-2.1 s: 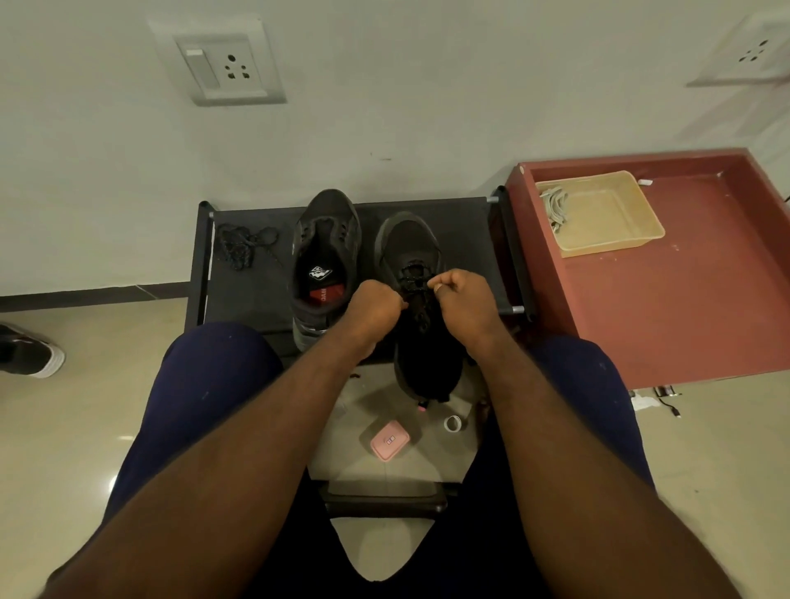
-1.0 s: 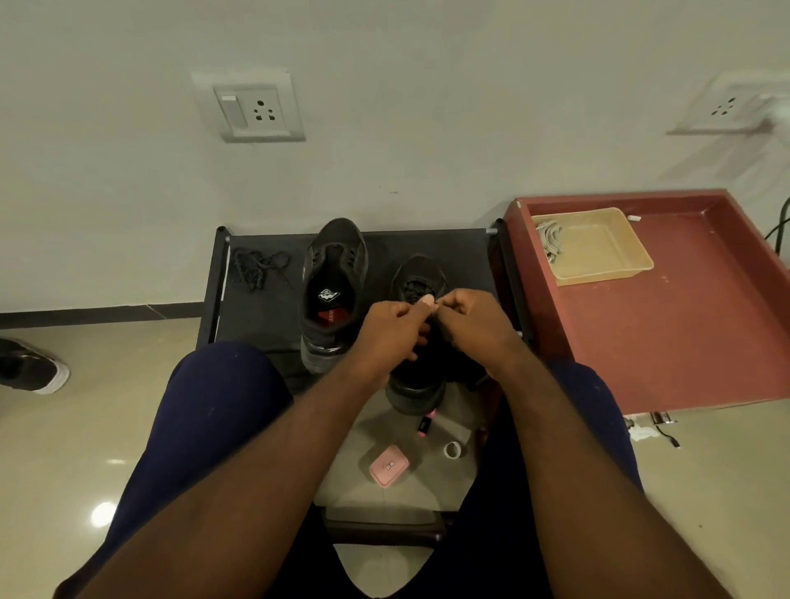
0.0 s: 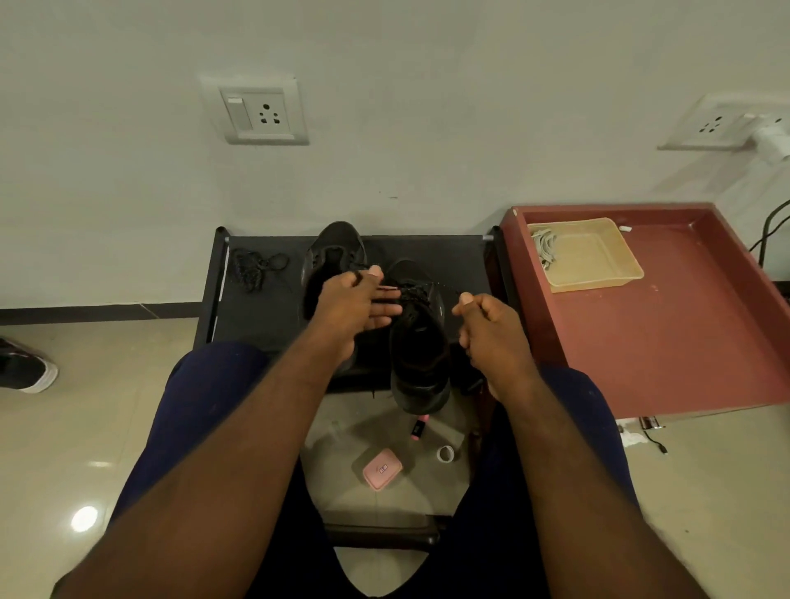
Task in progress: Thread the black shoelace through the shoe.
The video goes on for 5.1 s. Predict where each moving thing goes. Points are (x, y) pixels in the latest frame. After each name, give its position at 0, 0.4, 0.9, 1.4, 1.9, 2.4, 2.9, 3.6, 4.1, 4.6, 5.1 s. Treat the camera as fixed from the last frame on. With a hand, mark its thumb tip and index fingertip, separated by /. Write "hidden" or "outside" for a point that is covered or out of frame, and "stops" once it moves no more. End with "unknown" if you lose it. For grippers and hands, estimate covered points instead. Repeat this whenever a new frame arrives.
black shoelace: (420, 295) (496, 294) (433, 305) (453, 282) (419, 303) (405, 311) (407, 310) (416, 312) (414, 310) (414, 312) (418, 316)
left hand: (377, 270)/(385, 279) (416, 336)/(401, 315) (395, 345)/(403, 323) (399, 352)/(395, 340) (397, 350)/(394, 343) (396, 347)/(391, 341) (400, 347)/(394, 320) (396, 338)/(398, 316) (398, 338)/(400, 322) (403, 326)/(398, 324) (397, 325)/(392, 325)
right hand: (466, 294)/(454, 316) (519, 306)/(506, 298) (442, 308)/(438, 297) (466, 269)/(475, 261) (410, 315)/(417, 316) (399, 318)/(407, 319) (420, 327)/(415, 338) (416, 347)/(416, 329) (415, 333)/(410, 336) (417, 330)/(410, 338) (445, 310)/(438, 320)

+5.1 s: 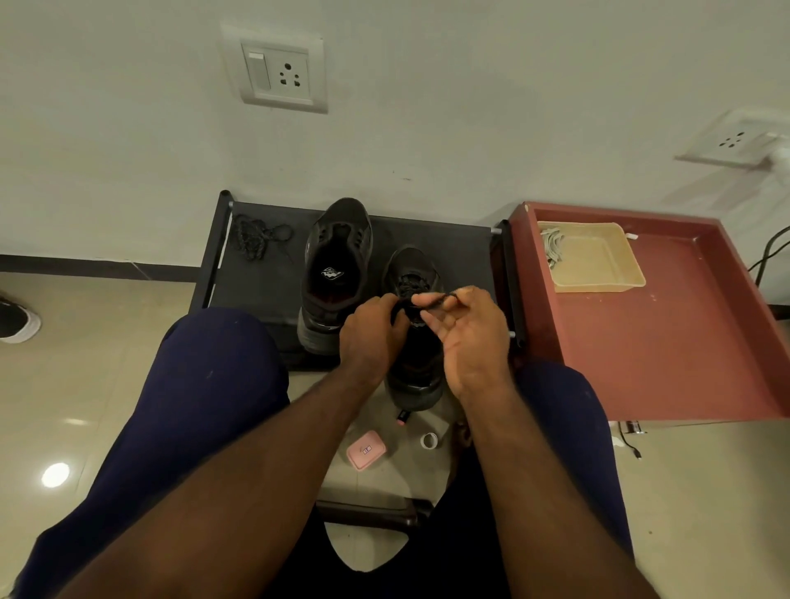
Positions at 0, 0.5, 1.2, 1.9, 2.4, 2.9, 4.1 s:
left hand: (401, 308)/(396, 308) (396, 307)/(389, 311) (409, 313)/(406, 306) (406, 313)/(402, 293) (407, 310)/(404, 291) (406, 321)/(405, 297) (410, 322)/(407, 297)
right hand: (454, 297)/(447, 306) (435, 314)/(440, 328) (424, 310)/(425, 336) (417, 325)/(431, 345) (454, 314)/(454, 329) (415, 328)/(428, 355) (423, 319)/(440, 330)

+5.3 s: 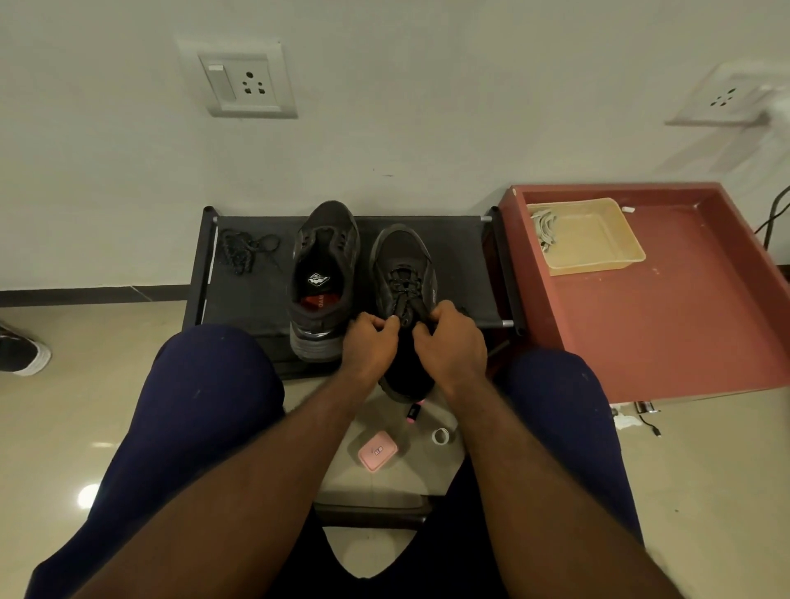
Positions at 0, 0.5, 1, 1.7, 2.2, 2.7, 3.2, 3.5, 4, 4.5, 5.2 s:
black shoelace: (404, 296) (399, 284) (389, 277) (410, 288) (436, 274) (424, 292) (422, 295) (421, 294) (421, 292) stops
left hand: (394, 315)/(390, 328) (374, 283)/(384, 272) (344, 271)/(348, 250) (387, 274)/(395, 283) (404, 285)/(390, 254) (388, 329)/(397, 320) (412, 318)/(394, 314) (416, 324)/(400, 310) (411, 322)/(402, 306) (423, 339)/(408, 310) (413, 333)/(406, 313)
right hand: (420, 320)/(432, 320) (421, 302)/(425, 305) (425, 279)/(413, 291) (436, 287)/(435, 318) (467, 286)/(454, 295) (444, 286)/(424, 314) (439, 309)/(424, 316) (443, 299)/(433, 313) (440, 303)/(437, 298) (435, 304)/(443, 293) (422, 306)/(426, 303)

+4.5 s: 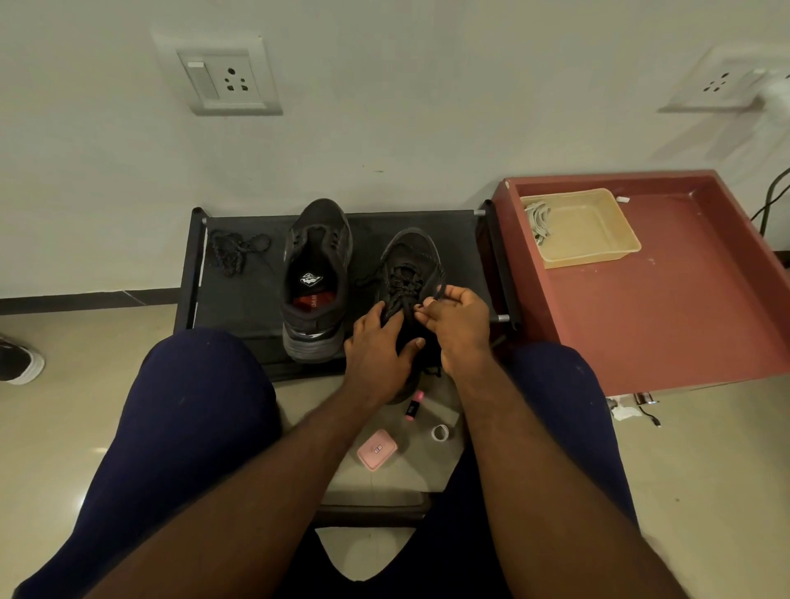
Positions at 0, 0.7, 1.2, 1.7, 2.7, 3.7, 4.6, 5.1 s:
black sneaker: (409, 314) (407, 313) (405, 312) (402, 310) (403, 314) (391, 324) stops
black shoelace: (413, 291) (408, 291) (404, 291) (397, 291) (399, 286) (389, 279) (382, 282) (386, 294)
left hand: (417, 337)/(401, 308) (407, 331)/(400, 310) (403, 336)/(399, 314) (393, 336)/(396, 321) (394, 309)/(396, 312) (366, 291)/(376, 299) (366, 259)/(374, 275) (375, 325)/(361, 329)
right hand: (428, 301)/(436, 290) (416, 303)/(419, 300) (415, 303)/(418, 294) (402, 325)/(405, 300) (410, 313)/(401, 310) (410, 305)/(409, 293) (408, 309)/(403, 300) (400, 312)/(402, 305)

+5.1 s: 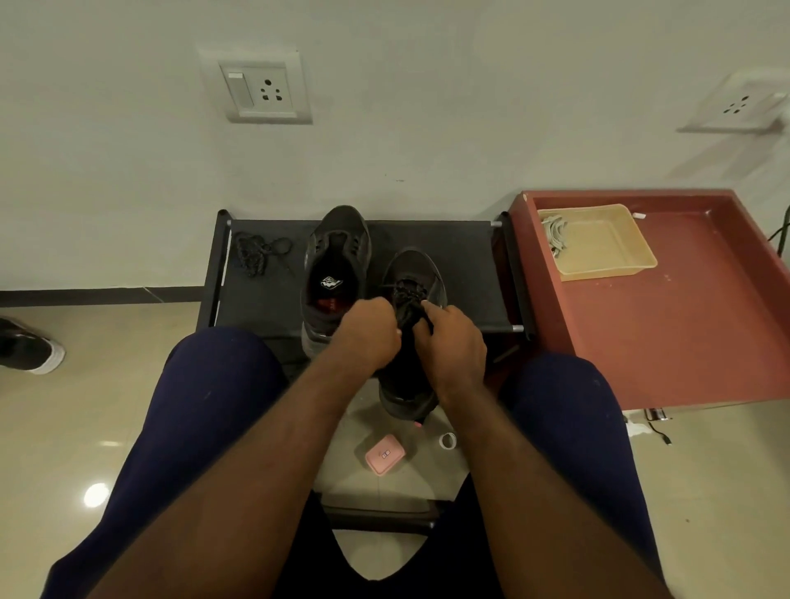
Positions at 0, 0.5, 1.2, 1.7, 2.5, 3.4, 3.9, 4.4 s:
black sneaker: (411, 333) (411, 335) (406, 336) (418, 331) (418, 342) (415, 333) (427, 326) (427, 326)
black shoelace: (405, 300) (399, 282) (412, 298) (421, 291) (421, 279) (424, 234) (441, 269) (491, 273)
left hand: (394, 329)/(380, 333) (390, 252)/(406, 265) (414, 316)/(395, 333) (416, 286)/(406, 321) (415, 275)/(445, 286) (423, 213)/(437, 208) (427, 285)/(442, 294) (463, 258)/(476, 248)
right hand: (419, 318)/(420, 311) (427, 315)/(430, 295) (426, 320)/(424, 322) (435, 314)/(430, 314) (424, 284)/(421, 266) (436, 320)/(431, 313) (435, 274)/(433, 246) (539, 268)/(533, 247)

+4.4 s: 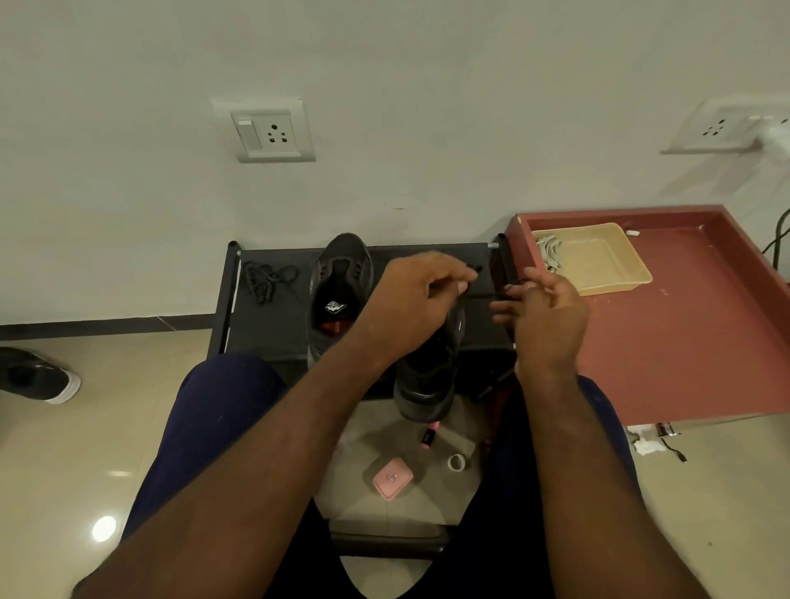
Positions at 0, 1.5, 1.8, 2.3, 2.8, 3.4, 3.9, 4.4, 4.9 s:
black shoelace: (484, 294) (428, 312) (445, 311) (421, 315) (420, 313) (416, 315) (413, 313) (422, 311) (423, 315)
left hand: (456, 281)/(468, 271) (408, 318)/(410, 320) (408, 324)/(413, 328) (405, 328)/(411, 324) (408, 330)/(416, 323) (408, 324)/(414, 327) (395, 318)/(401, 320) (412, 317)/(415, 326) (411, 315)/(413, 318)
right hand: (531, 288)/(524, 269) (454, 328)/(447, 320) (467, 300)/(460, 291) (427, 330)/(427, 342) (425, 325)/(424, 338) (421, 331)/(428, 346) (411, 331)/(416, 338) (420, 340)/(418, 337) (430, 346)/(429, 339)

